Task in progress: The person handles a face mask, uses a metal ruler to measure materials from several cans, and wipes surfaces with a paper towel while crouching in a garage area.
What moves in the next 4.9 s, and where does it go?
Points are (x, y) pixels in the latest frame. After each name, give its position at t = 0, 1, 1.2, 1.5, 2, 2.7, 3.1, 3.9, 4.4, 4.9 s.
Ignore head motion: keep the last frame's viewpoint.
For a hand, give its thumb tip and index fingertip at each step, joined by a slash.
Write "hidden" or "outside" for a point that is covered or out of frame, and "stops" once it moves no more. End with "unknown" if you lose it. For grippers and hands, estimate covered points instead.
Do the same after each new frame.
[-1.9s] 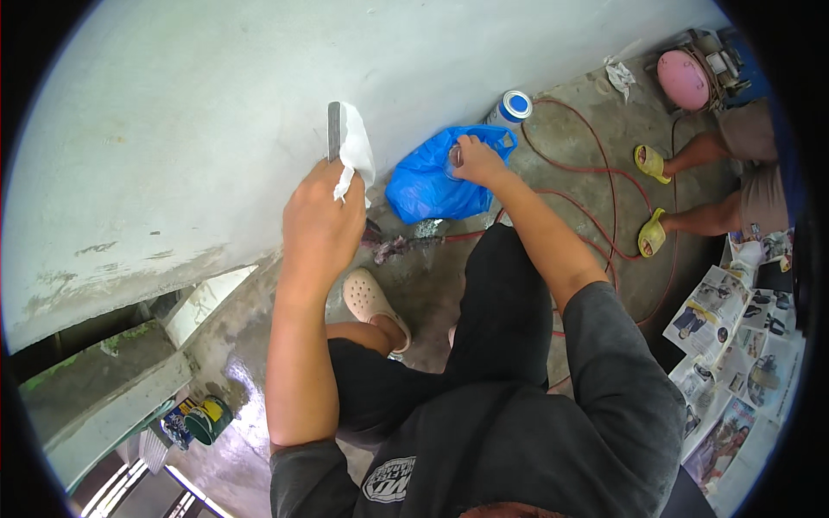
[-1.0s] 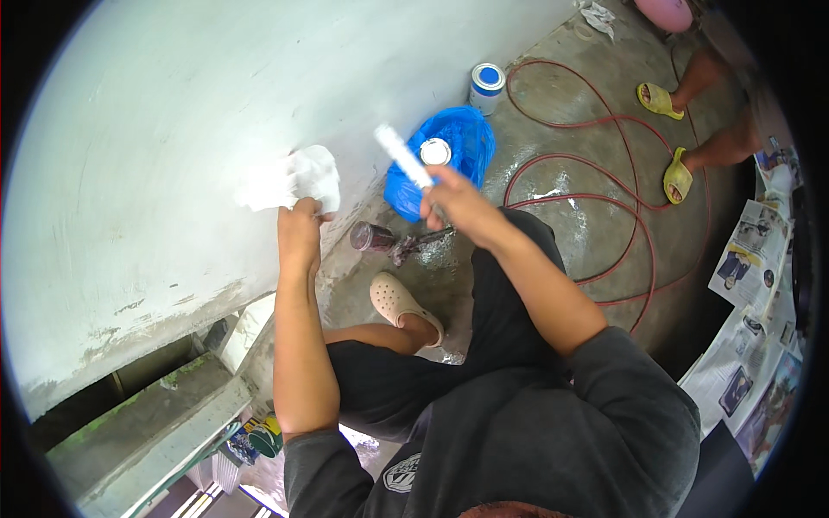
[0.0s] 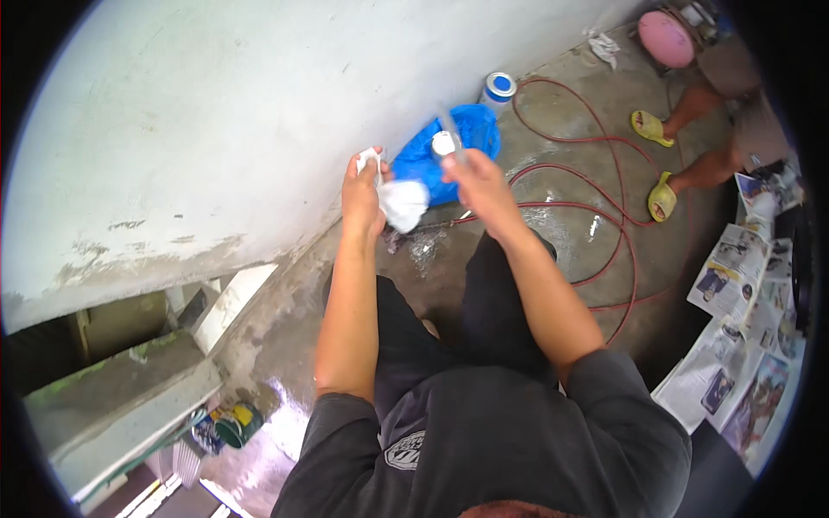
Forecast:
metal ruler: (455, 145) (481, 181) (473, 183) (474, 179) (471, 189) (485, 185) (480, 182) (470, 185) (476, 171) (471, 154)
white paper towel: (392, 194) hidden hidden hidden hidden hidden hidden hidden hidden (425, 170)
left hand: (377, 154)/(384, 151) (453, 163)/(438, 137) (451, 161)/(437, 134) (451, 160)/(438, 137) (448, 163)/(438, 139) (445, 163)/(440, 133) (449, 160)/(438, 133) (445, 160)/(435, 131) (445, 161)/(436, 131) (440, 137)/(432, 132)
right hand: (450, 164)/(447, 165) (470, 163)/(466, 169) (466, 160)/(460, 163) (465, 156)/(461, 164) (460, 159)/(455, 166) (465, 149)/(464, 153) (458, 153)/(461, 162) (453, 153)/(454, 160) (457, 147)/(457, 153) (466, 136)/(457, 144)

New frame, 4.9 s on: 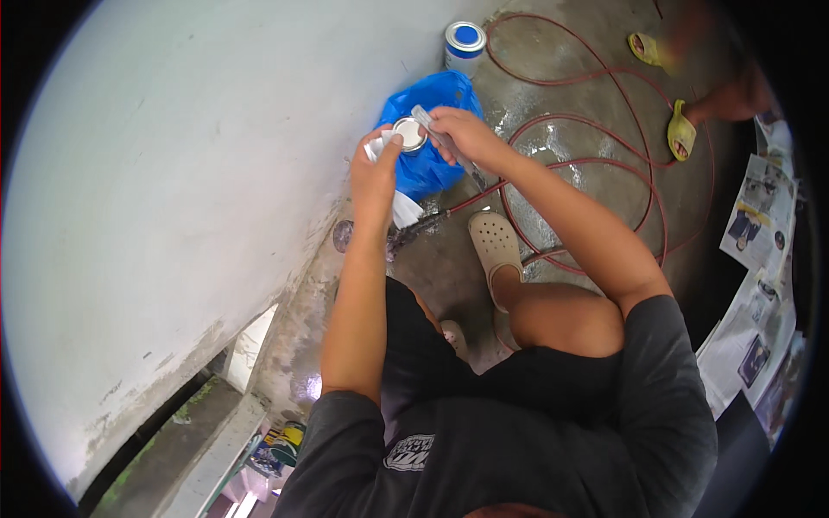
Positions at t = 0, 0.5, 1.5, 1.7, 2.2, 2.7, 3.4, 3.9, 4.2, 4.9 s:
metal ruler: (446, 144) (439, 196) (509, 59) (543, 95) (320, 264) (398, 232) (546, 128) (501, 118) hidden hidden
white paper towel: (392, 181) (393, 200) (433, 281) (452, 224) hidden hidden hidden (399, 271) (410, 277) hidden
tall blue and white can: (464, 48) (464, 48) (497, 69) (510, 129) (306, 288) (279, 327) (351, 223) (357, 220) (370, 226) (369, 233)
blue plastic cap: (466, 35) (466, 35) (508, 56) (547, 91) (321, 268) (268, 333) (343, 220) (352, 220) (366, 226) hidden
paint spray gun: (389, 240) (389, 240) (389, 240) (389, 240) (382, 239) (376, 239) (525, 120) (490, 124) (462, 118) (462, 118)
left hand: (399, 136)/(389, 128) (411, 176)/(401, 159) (445, 249)/(448, 240) (463, 234)/(442, 199) (343, 303)/(282, 268) (308, 333)/(265, 331) (376, 225)/(342, 239) (383, 221)/(350, 229) (395, 224)/(364, 230) (395, 213)/(362, 226)
right hand: (433, 123)/(424, 135) (408, 168)/(412, 188) (493, 72)/(518, 43) (525, 123)/(533, 64) (320, 316)/(303, 234) (408, 238)/(407, 228) (531, 138)/(533, 139) (490, 125)/(497, 127) (455, 164)/(463, 154) (371, 225)/(361, 212)

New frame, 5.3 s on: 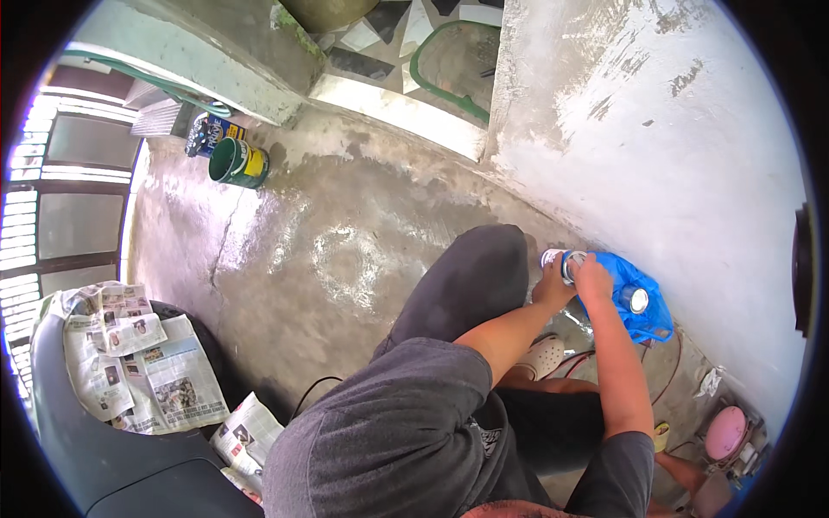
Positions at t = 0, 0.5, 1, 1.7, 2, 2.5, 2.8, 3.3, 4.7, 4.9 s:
metal ruler: hidden hidden (632, 279) (631, 278) (608, 271) (573, 261) (576, 258) hidden hidden hidden
tall blue and white can: (561, 264) (561, 260) (565, 264) (569, 267) (569, 263) (570, 260) (575, 256) (576, 259) (579, 264) (582, 268)
left hand: (582, 287)/(559, 252) (579, 286)/(562, 251) (570, 289)/(544, 250) (576, 286)/(551, 244) (571, 281)/(563, 241) (576, 286)/(574, 245) (577, 289)/(579, 247) (563, 278)/(571, 246) (584, 293)/(575, 239) (583, 284)/(576, 224)
right hand: (577, 269)/(585, 260) (569, 264)/(580, 261) (624, 288)/(636, 287) (629, 288)/(633, 288) (571, 284)/(568, 278) (570, 271)/(573, 271) (572, 268)/(572, 270) (576, 264)/(572, 263) (654, 294)/(656, 303) (660, 305)/(664, 311)

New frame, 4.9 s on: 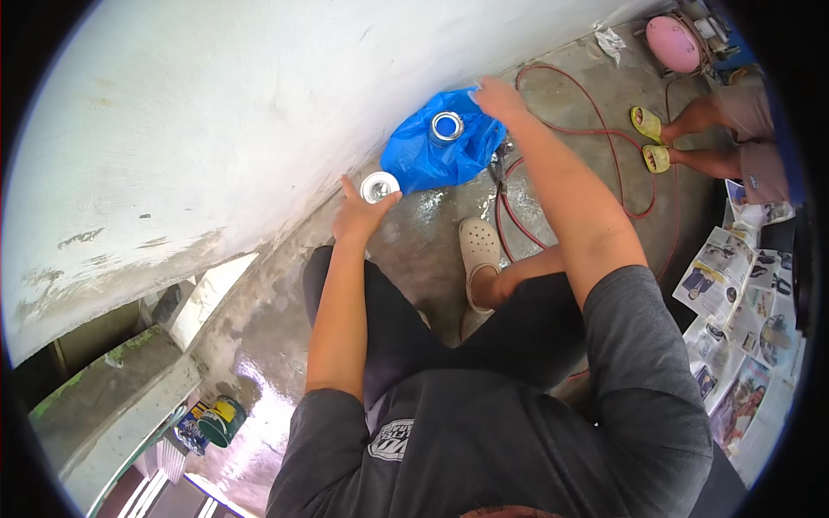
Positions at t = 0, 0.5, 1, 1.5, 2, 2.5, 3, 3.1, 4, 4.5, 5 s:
metal ruler: hidden (481, 143) (425, 113) (448, 122) (449, 119) (444, 121) (441, 121) (439, 120) (378, 176) (394, 191) (426, 183)
white paper towel: hidden (352, 222) (355, 230) (357, 230) (360, 225) (376, 227) (369, 230) (366, 230) (378, 252) (321, 282) (336, 260)
blue plastic cap: (447, 126) (447, 126) (447, 126) (447, 126) (447, 126) (447, 126) (447, 126) (443, 130) (387, 188) (316, 249) (326, 231)
left hand: (396, 195)/(336, 179) (306, 173)/(340, 164) (320, 174)/(343, 169) (324, 172)/(343, 169) (334, 164)/(352, 164) (375, 167)/(373, 165) (364, 169)/(362, 168) (361, 168)/(359, 168) (385, 186)/(381, 187) (318, 246)/(310, 248) (322, 223)/(314, 231)
right hand: (468, 93)/(482, 86) (439, 132)/(444, 130) (432, 120)/(421, 112) (429, 137)/(418, 124) (489, 72)/(490, 65) (456, 124)/(444, 118) (453, 127)/(447, 118) (452, 125)/(446, 116) (401, 176)/(398, 164) (417, 185)/(422, 176) (449, 183)/(455, 174)

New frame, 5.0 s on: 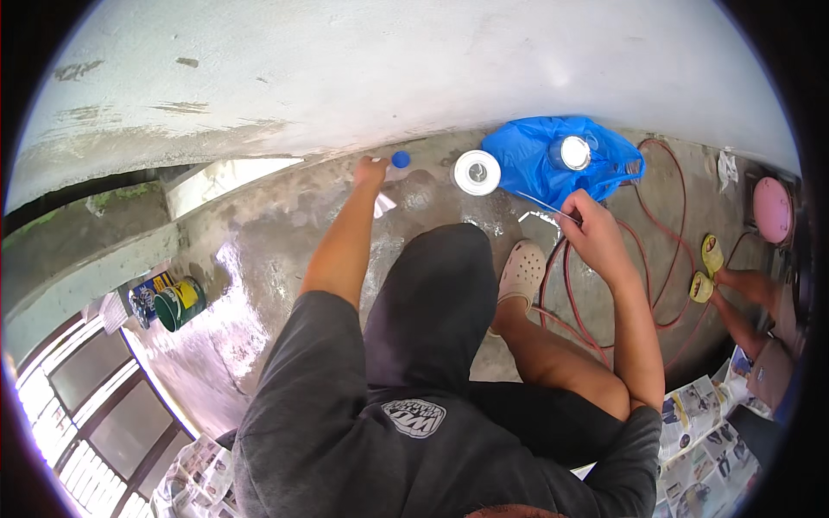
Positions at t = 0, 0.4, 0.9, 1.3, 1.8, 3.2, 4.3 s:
metal ruler: (549, 207) (720, 218) (576, 154) (507, 117) (516, 181) outside hidden
white paper towel: (383, 202) (478, 183) (548, 239) (532, 252) (537, 251) (314, 452) hidden
left hand: (391, 159)/(377, 162) (508, 185)/(502, 160) (558, 178)/(566, 196) (539, 173)/(551, 190) (559, 207)/(558, 205) (352, 427)/(354, 417) unknown
right hand: (563, 218)/(573, 213) (685, 227)/(693, 215) (572, 169)/(582, 158) (513, 140)/(527, 133) (536, 193)/(544, 183) outside unknown

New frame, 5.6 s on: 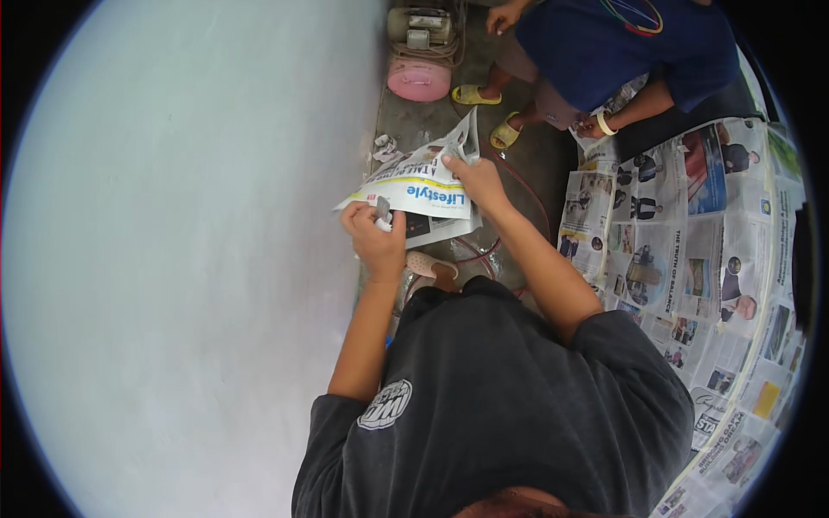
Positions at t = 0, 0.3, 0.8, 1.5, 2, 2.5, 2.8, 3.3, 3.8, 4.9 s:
white paper towel: (383, 224) (329, 224) (301, 294) (367, 467) hidden hidden hidden (350, 422) (353, 408) hidden
tall blue and white can: (344, 367) (344, 367) (344, 367) (344, 367) (344, 367) (344, 367) (344, 367) (344, 367) (344, 367) (359, 376)
Lifestyle newspaper sheet: (421, 188) (414, 230) (413, 275) (399, 425) (375, 454) (357, 419) (357, 392) stops
left hand: (402, 214)/(373, 192) (335, 219)/(331, 212) (319, 282)/(322, 283) (372, 460)/(371, 456) (385, 463)/(384, 463) (366, 431)/(363, 431) (355, 416)/(352, 418) (352, 420)/(352, 421) (357, 403)/(349, 406) (364, 373)/(345, 363)
right hand: (446, 162)/(449, 177) (462, 174)/(468, 187) (511, 202)/(522, 203) (463, 312)/(459, 307) (390, 404)/(391, 401) (356, 398)/(357, 396) (347, 374)/(348, 373) (336, 365)/(336, 362) (343, 377)/(342, 375) (375, 370)/(356, 370)

